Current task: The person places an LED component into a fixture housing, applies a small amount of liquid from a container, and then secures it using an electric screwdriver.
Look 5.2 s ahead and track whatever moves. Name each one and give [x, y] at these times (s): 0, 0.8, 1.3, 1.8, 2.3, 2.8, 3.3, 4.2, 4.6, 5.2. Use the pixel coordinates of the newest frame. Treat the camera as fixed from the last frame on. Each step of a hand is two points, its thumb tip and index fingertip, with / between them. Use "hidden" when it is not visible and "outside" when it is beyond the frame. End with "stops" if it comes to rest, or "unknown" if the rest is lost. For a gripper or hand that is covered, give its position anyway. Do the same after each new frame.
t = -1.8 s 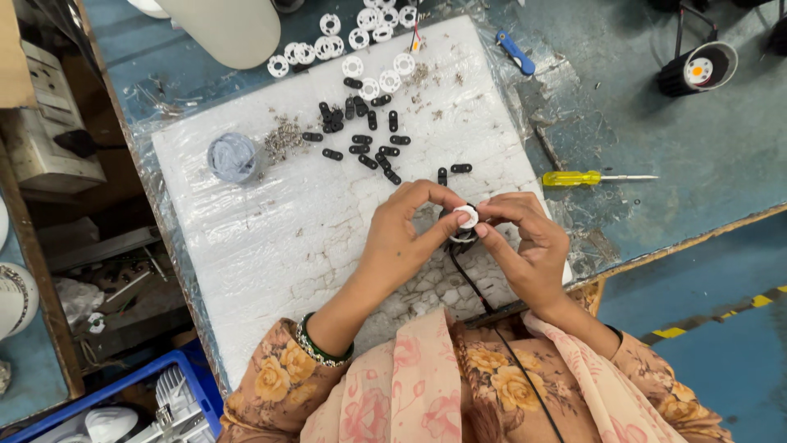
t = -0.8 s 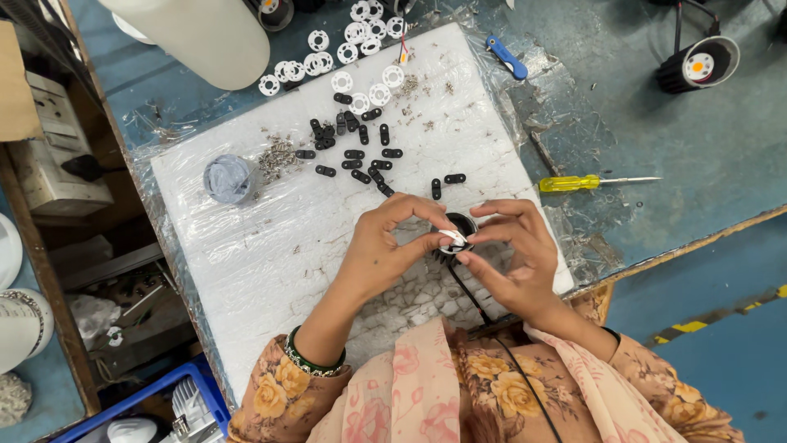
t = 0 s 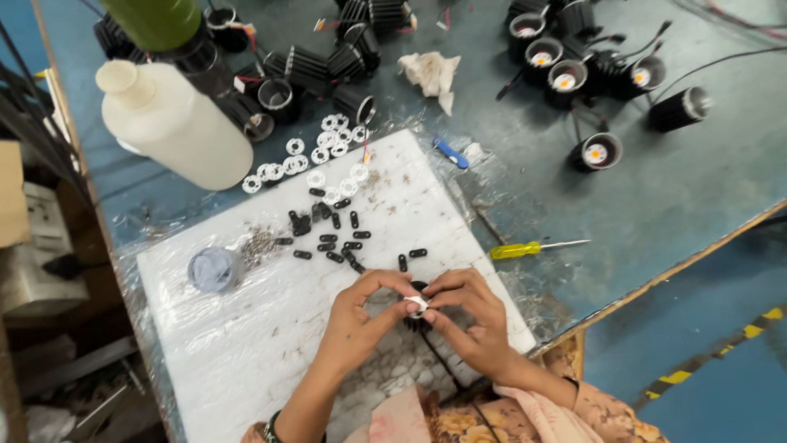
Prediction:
white round LED module: [417, 305] [417, 303] [424, 305] [429, 320] [425, 311] [419, 307] [412, 308] [404, 315] [397, 319] [414, 308]
left hand: [412, 307]/[409, 297] [417, 310]/[415, 298] [418, 318]/[414, 304] [424, 328]/[423, 321] [420, 322]/[416, 313] [412, 309]/[410, 300] [401, 316]/[399, 302] [396, 332]/[393, 316] [395, 327]/[394, 314] [406, 319]/[405, 308]
right hand: [428, 312]/[434, 304] [425, 312]/[430, 302] [432, 314]/[439, 303] [437, 322]/[444, 315] [430, 319]/[433, 304] [418, 324]/[426, 297] [417, 326]/[416, 295] [405, 325]/[401, 305] [407, 327]/[400, 315] [429, 320]/[426, 298]

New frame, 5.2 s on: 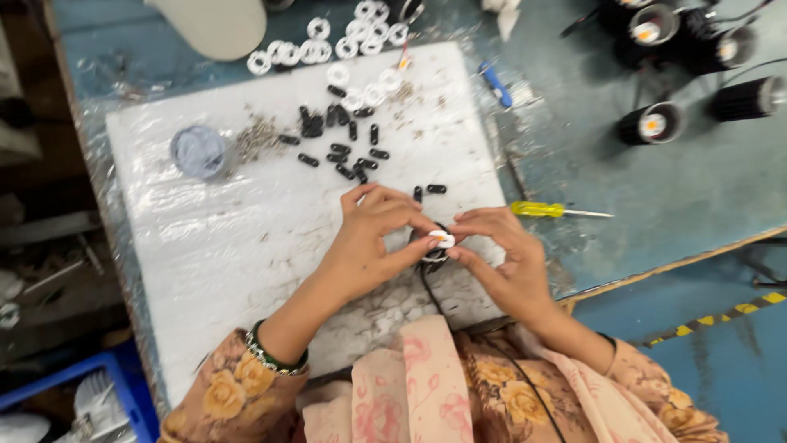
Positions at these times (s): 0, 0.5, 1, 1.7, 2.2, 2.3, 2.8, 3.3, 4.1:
white round LED module: [441, 239] [448, 251] [446, 244] [438, 241] [453, 231] [454, 227] [458, 222] [451, 222] [447, 226]
left hand: [432, 249]/[432, 236] [436, 253]/[440, 239] [435, 250]/[441, 232] [430, 255]/[430, 233] [435, 246]/[439, 226] [436, 243]/[440, 222] [445, 244]/[445, 221] [440, 235]/[444, 217] [442, 241]/[435, 219]
right hand: [453, 254]/[457, 230] [453, 265]/[461, 231] [450, 258]/[463, 232] [448, 247]/[455, 231] [466, 230]/[470, 217] [464, 227]/[468, 216] [466, 221]/[471, 210] [464, 220]/[465, 215] [455, 222]/[457, 218]

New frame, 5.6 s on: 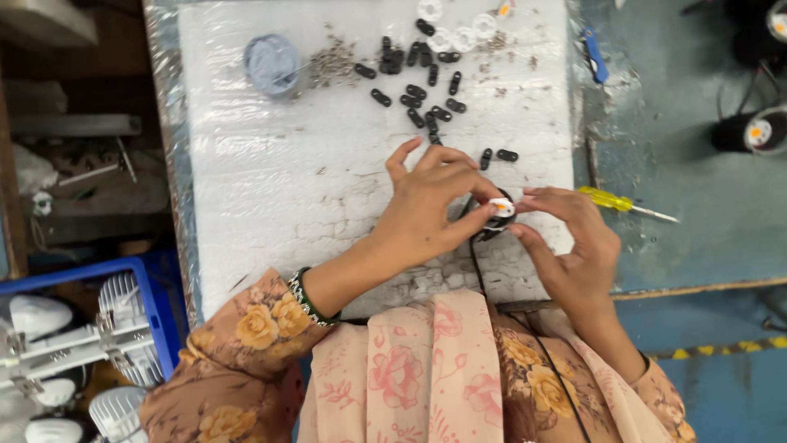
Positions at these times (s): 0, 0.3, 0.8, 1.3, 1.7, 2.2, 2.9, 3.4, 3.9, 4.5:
white round LED module: [500, 208] [504, 210] [504, 203] [502, 206] [501, 207] [506, 210] [514, 240] [503, 239] [506, 225] [501, 225]
thin applicator stick: hidden hidden hidden hidden hidden hidden hidden hidden [232, 74] [250, 45]
left hand: [493, 213]/[492, 203] [497, 213]/[498, 205] [495, 211]/[502, 185] [493, 209]/[501, 183] [497, 207]/[486, 190] [497, 214]/[501, 187] [501, 240]/[502, 230] [490, 249]/[489, 234] [495, 241]/[494, 221] [493, 239]/[488, 221]
right hand: [515, 222]/[532, 200] [514, 217]/[526, 203] [514, 209]/[518, 193] [510, 212]/[516, 200] [511, 211]/[509, 207] [517, 218]/[523, 201] [554, 239]/[562, 219] [309, 96]/[298, 63] [242, 81]/[231, 74] [253, 26]/[255, 17]

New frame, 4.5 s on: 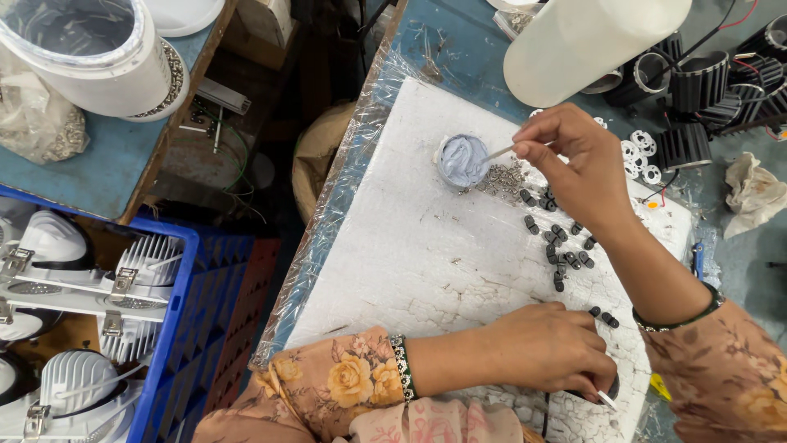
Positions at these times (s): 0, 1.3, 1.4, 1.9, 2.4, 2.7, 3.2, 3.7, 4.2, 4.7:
white round LED module: [606, 399] [605, 397] [606, 396] [615, 401] [634, 389] [627, 385] [626, 386] [623, 385] [620, 388] [619, 391]
thin applicator stick: [502, 153] [496, 126] [508, 118] [586, 185] [676, 413] [620, 402] [599, 393] [592, 392] [607, 398] [612, 397]
left hand: [595, 408]/[592, 387] [592, 406]/[591, 388] [593, 405]/[591, 389] [598, 403]/[598, 390] [606, 374]/[622, 375] [603, 371]/[615, 371] [602, 373]/[614, 372] [602, 378]/[611, 372] stops
right hand: [519, 146]/[522, 140] [517, 126]/[519, 119] [531, 119]/[533, 112] [627, 189]/[617, 183] [715, 433]/[704, 424] [652, 422]/[645, 409] [630, 408]/[621, 397] [620, 410]/[620, 399] [628, 417]/[639, 412] [638, 415]/[645, 415]

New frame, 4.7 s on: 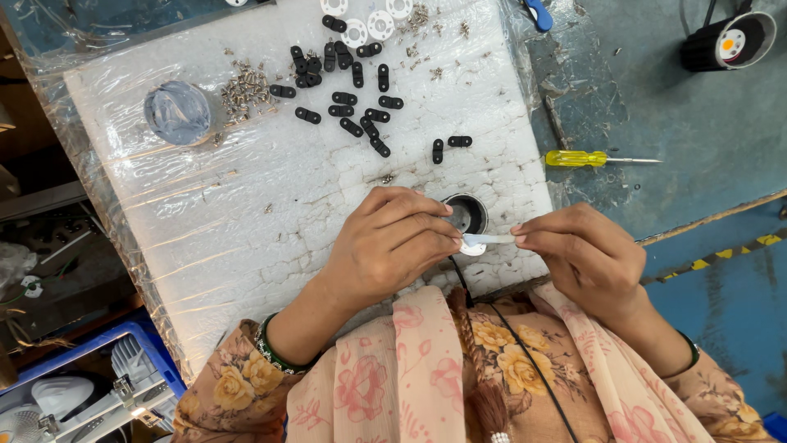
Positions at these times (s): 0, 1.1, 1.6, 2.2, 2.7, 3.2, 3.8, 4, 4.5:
white round LED module: [472, 246] [469, 245] [471, 248] [460, 240] [454, 232] [456, 223] [451, 211] [447, 203] [460, 204]
thin applicator stick: [493, 239] [509, 246] [504, 243] [224, 136] hidden hidden hidden hidden hidden
left hand: [454, 249]/[449, 242] [451, 251]/[448, 242] [453, 255]/[449, 245] [446, 251]/[439, 241] [446, 244]/[435, 232] [444, 233]/[435, 222] [442, 225]/[431, 212] [437, 215]/[429, 207] [438, 212]/[447, 204]
right hand: [531, 232]/[527, 236] [541, 236]/[548, 239] [533, 239]/[542, 234] [253, 120]/[240, 106] [179, 130]/[168, 136] [209, 170]/[155, 142] [485, 205]/[484, 177] [463, 235]/[475, 197] [466, 226]/[487, 194]

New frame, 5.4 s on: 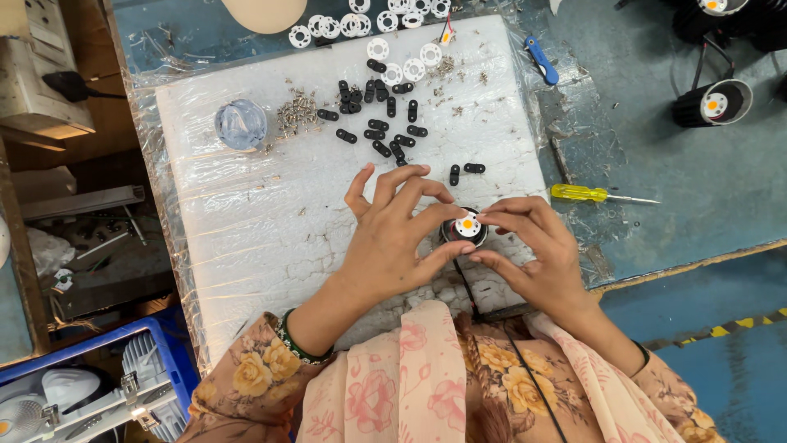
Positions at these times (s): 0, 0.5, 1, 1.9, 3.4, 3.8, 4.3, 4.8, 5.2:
white round LED module: [467, 225] [468, 232] [469, 241] [463, 252] [459, 241] [456, 245] [454, 248] [454, 261] [446, 259]
black cylindrical fixture housing: [462, 231] [462, 231] [462, 231] [462, 231] [459, 242] [459, 247] [462, 251] [457, 264] [447, 261]
left hand: [469, 250]/[460, 220] [454, 270]/[458, 234] [447, 283]/[457, 249] [447, 281]/[452, 258] [428, 261]/[442, 250] [422, 258]/[449, 246] [427, 266]/[447, 249] [433, 283]/[443, 267] [432, 289]/[440, 265]
right hand: [475, 255]/[483, 216] [478, 262]/[484, 227] [481, 270]/[483, 240] [472, 278]/[475, 252] [467, 265]/[482, 231] [460, 279]/[479, 229] [453, 274]/[466, 224] [451, 287]/[463, 238] [458, 291]/[480, 233]

